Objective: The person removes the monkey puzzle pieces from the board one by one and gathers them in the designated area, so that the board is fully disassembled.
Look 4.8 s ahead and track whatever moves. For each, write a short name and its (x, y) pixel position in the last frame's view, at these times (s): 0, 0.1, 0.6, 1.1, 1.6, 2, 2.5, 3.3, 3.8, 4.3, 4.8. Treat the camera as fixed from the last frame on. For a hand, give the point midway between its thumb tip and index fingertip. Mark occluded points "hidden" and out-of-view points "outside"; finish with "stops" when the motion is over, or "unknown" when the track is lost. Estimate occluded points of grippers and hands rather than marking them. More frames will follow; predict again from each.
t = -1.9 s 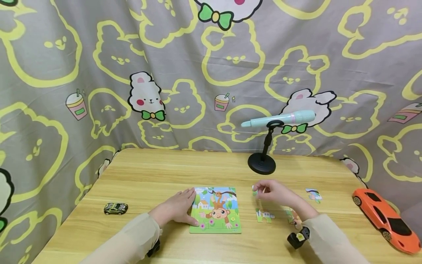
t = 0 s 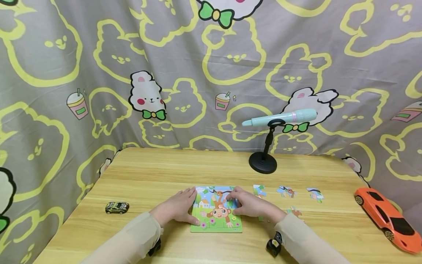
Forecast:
puzzle piece with monkey ear and blue-green trees: (229, 207) (229, 207) (228, 206) (229, 205) (236, 201) (257, 199) (291, 199) (328, 217) stops
right hand: (229, 208) (229, 208) (231, 210) (232, 213) (241, 202) (262, 198) (297, 197) (330, 214) (332, 214) (325, 206) (290, 195)

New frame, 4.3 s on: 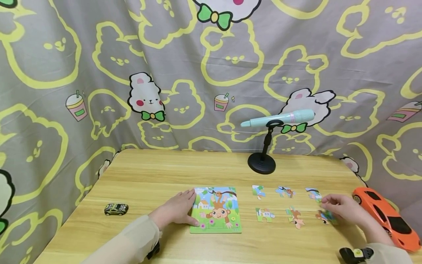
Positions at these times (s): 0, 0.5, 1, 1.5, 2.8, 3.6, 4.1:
right hand: (323, 206) (289, 195) (250, 199) (215, 213) (202, 223) (202, 216) (207, 212)

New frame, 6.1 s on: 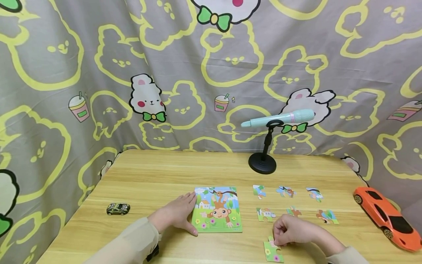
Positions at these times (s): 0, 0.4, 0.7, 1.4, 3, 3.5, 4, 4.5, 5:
green edge puzzle piece with pink flower and monkey chin: (217, 222) (217, 222) (217, 222) (217, 222) (217, 222) (216, 221) (217, 220) (221, 217) (250, 218)
right hand: (279, 245) (274, 239) (258, 225) (223, 218) (221, 222) (222, 217) (223, 217) (227, 214) (257, 214)

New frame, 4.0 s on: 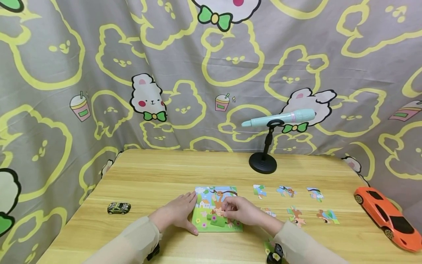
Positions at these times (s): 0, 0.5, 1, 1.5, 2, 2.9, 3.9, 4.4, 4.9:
green edge puzzle piece with pink flower and monkey chin: (218, 219) (221, 216) (250, 217) (286, 234) (307, 251) stops
right hand: (223, 216) (227, 213) (257, 213) (293, 227) (315, 243) (305, 233) (236, 216) (230, 218) (231, 219)

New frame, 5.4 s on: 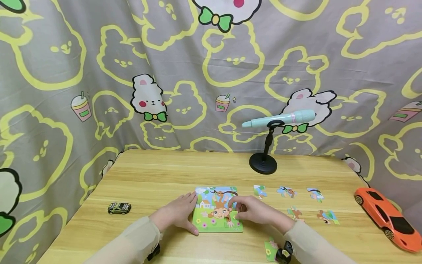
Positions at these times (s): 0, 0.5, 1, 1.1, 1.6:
green corner puzzle piece with monkey arm: (232, 219) (232, 216) (260, 209) (268, 207) hidden
right hand: (232, 215) (236, 211) (264, 205) (274, 204) unknown

